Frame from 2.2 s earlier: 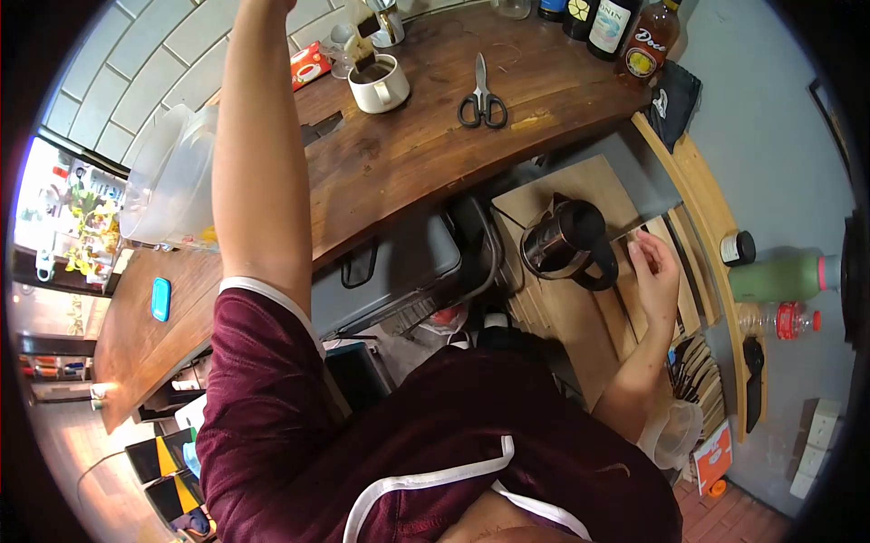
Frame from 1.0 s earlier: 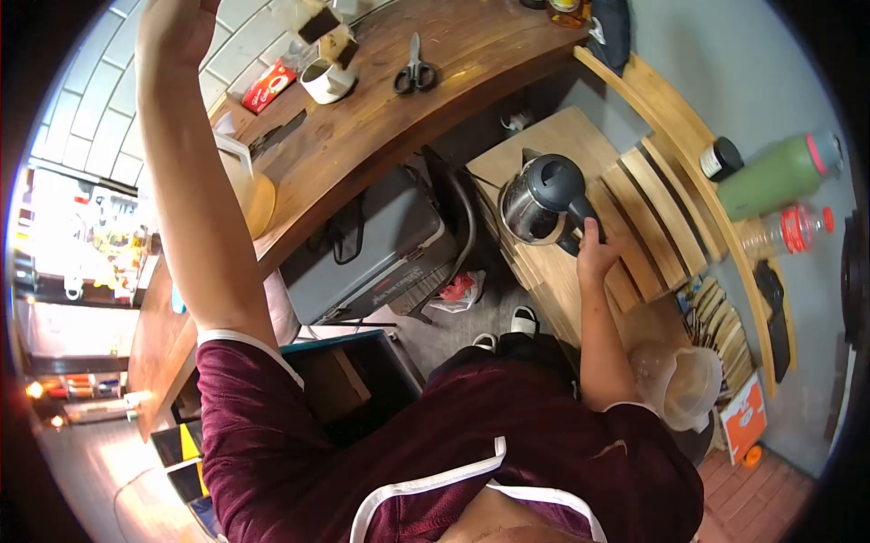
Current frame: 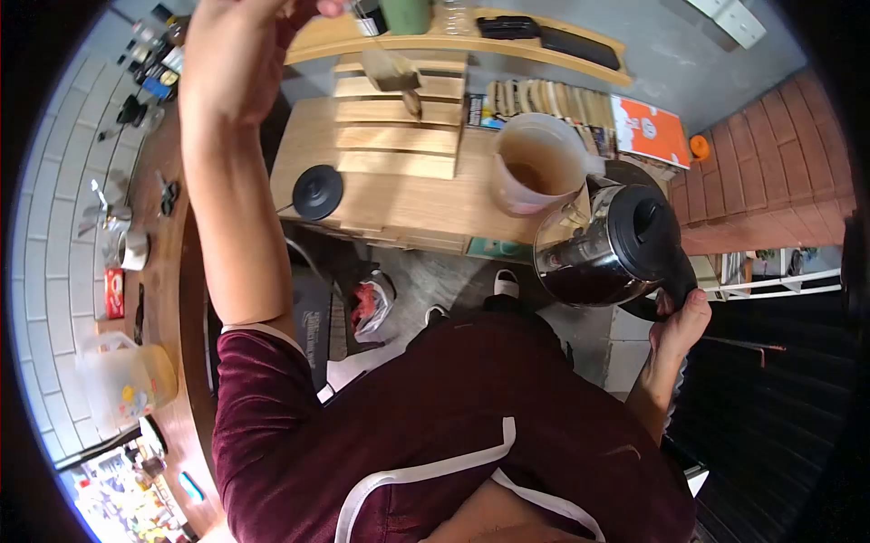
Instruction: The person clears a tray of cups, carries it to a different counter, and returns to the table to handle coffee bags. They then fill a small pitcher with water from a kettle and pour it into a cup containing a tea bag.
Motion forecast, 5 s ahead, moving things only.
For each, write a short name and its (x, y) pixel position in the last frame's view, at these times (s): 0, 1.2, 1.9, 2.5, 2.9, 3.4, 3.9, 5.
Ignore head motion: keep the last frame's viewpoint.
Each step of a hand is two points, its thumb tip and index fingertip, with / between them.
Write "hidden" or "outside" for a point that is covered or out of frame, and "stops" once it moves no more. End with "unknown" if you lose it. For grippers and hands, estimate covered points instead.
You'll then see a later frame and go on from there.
steel electric kettle with black handle: (612, 246) (635, 185) (618, 168) (615, 156) stops
bunch of tea bags on strings: (394, 75) (508, 146) (503, 149) stops
left hand: outside (503, 123)/(500, 128) (488, 135)/(486, 137) stops
right hand: (701, 289)/(672, 275) (708, 188)/(697, 207) (678, 150)/(686, 181) (658, 132)/(665, 150) (660, 124)/(675, 157) (660, 123)/(668, 149) stops

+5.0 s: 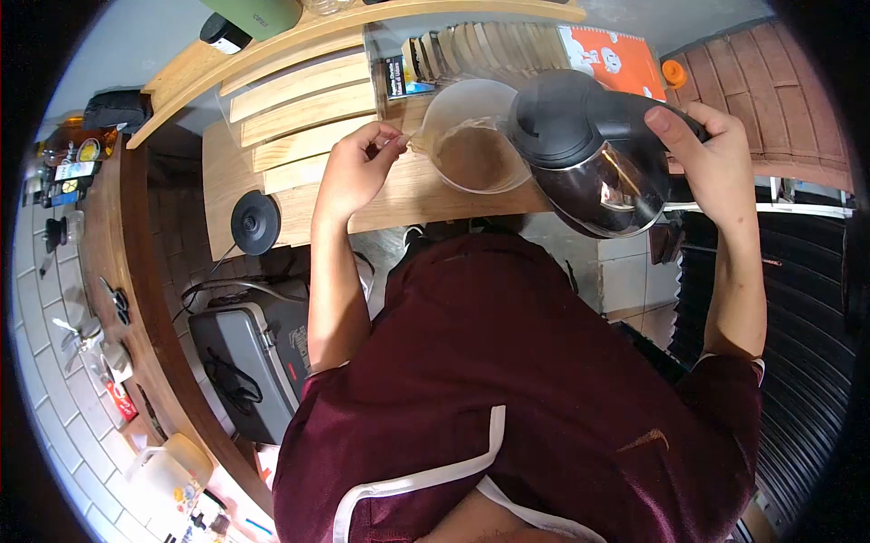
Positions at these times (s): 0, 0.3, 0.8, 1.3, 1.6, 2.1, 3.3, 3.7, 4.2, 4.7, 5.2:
steel electric kettle with black handle: (589, 152) (590, 153) (592, 156) (597, 161) (592, 162) (589, 160) (587, 160) (582, 157) (584, 163) stops
right hand: (644, 111)/(652, 127) (643, 109)/(652, 128) (643, 116)/(654, 131) (645, 124)/(658, 139) (646, 123)/(655, 136) (643, 117)/(650, 125) (636, 112)/(647, 122) (629, 108)/(643, 123) (631, 122)/(645, 131) (626, 121)/(643, 127) (624, 121)/(639, 123)

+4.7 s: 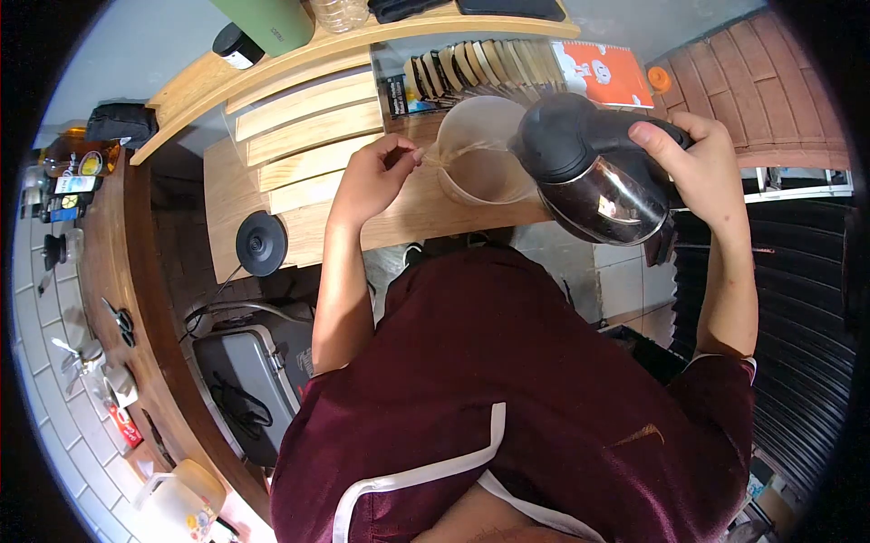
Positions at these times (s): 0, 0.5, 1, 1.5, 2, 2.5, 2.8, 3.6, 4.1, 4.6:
steel electric kettle with black handle: (591, 167) (591, 171) (593, 173) (592, 171) (596, 164) (600, 158) (595, 156) (588, 170) (602, 177) (635, 189)
bunch of tea bags on strings: (439, 156) (440, 156) (440, 158) (439, 159) (439, 158) (438, 157) (436, 158) (438, 158) (446, 156) (483, 151)
left hand: (417, 151)/(416, 153) (418, 154)/(417, 155) (417, 154)/(417, 154) (418, 155)/(417, 155) (418, 155)/(416, 154) (416, 153)/(414, 153) (418, 154)/(416, 153) (418, 153)/(418, 154) (430, 144)/(429, 147) (490, 118)/(482, 121)
right hand: (632, 128)/(643, 133) (630, 129)/(639, 130) (632, 132)/(642, 130) (628, 124)/(637, 126) (632, 110)/(643, 120) (633, 90)/(645, 105) (629, 86)/(639, 101) (631, 99)/(643, 119) (702, 144)/(679, 174) (728, 203)/(690, 214)

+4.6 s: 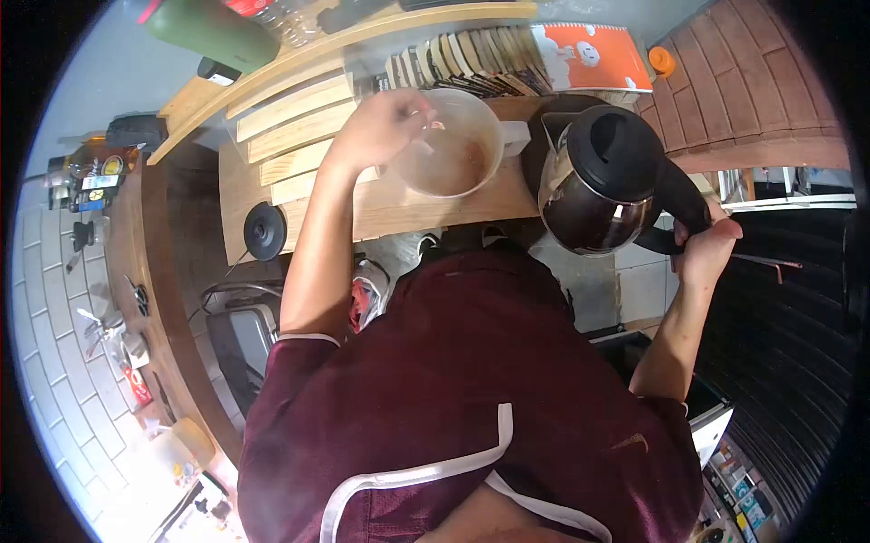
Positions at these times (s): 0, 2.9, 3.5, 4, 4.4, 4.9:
steel electric kettle with black handle: (605, 179) (189, 236) (190, 242) (207, 238) (217, 239) (226, 242)
bunch of tea bags on strings: (426, 145) (109, 354) (124, 358) (127, 361) hidden hidden
left hand: (430, 112)/(426, 115) (69, 379)/(73, 377) (90, 360)/(96, 361) (113, 363)/(117, 367) (112, 370)/(116, 375) (144, 383)/(149, 382)
right hand: (722, 197)/(678, 211) (164, 154)/(189, 185) (159, 169)/(188, 199) (197, 169)/(220, 196) (223, 190)/(244, 214) (232, 200)/(253, 218)

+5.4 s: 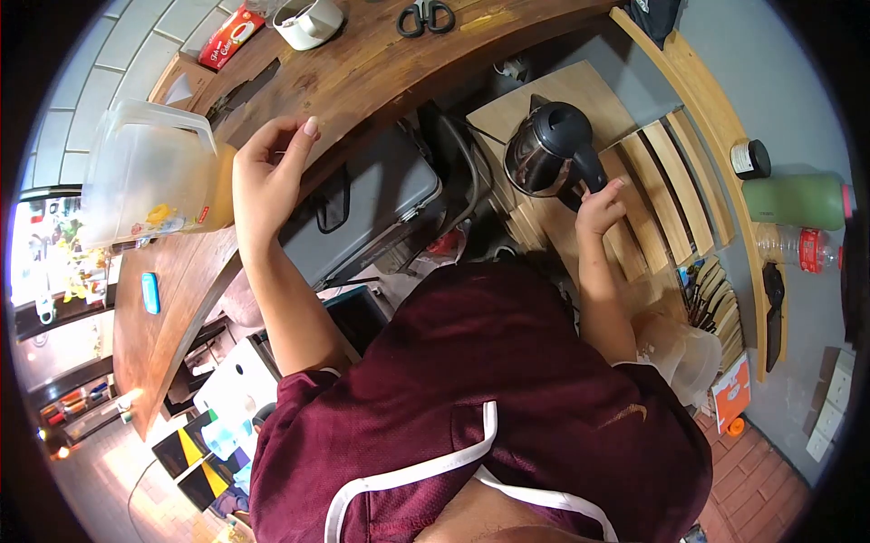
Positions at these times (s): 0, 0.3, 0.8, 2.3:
steel electric kettle with black handle: (551, 149) (550, 149) (545, 143) (525, 176)
left hand: (312, 119)/(310, 124) (314, 132)/(313, 133) (317, 144)/(320, 145) (323, 358)/(328, 352)
right hand: (616, 174)/(588, 186) (611, 180)/(586, 186) (593, 175)/(577, 177) (506, 192)/(509, 190)

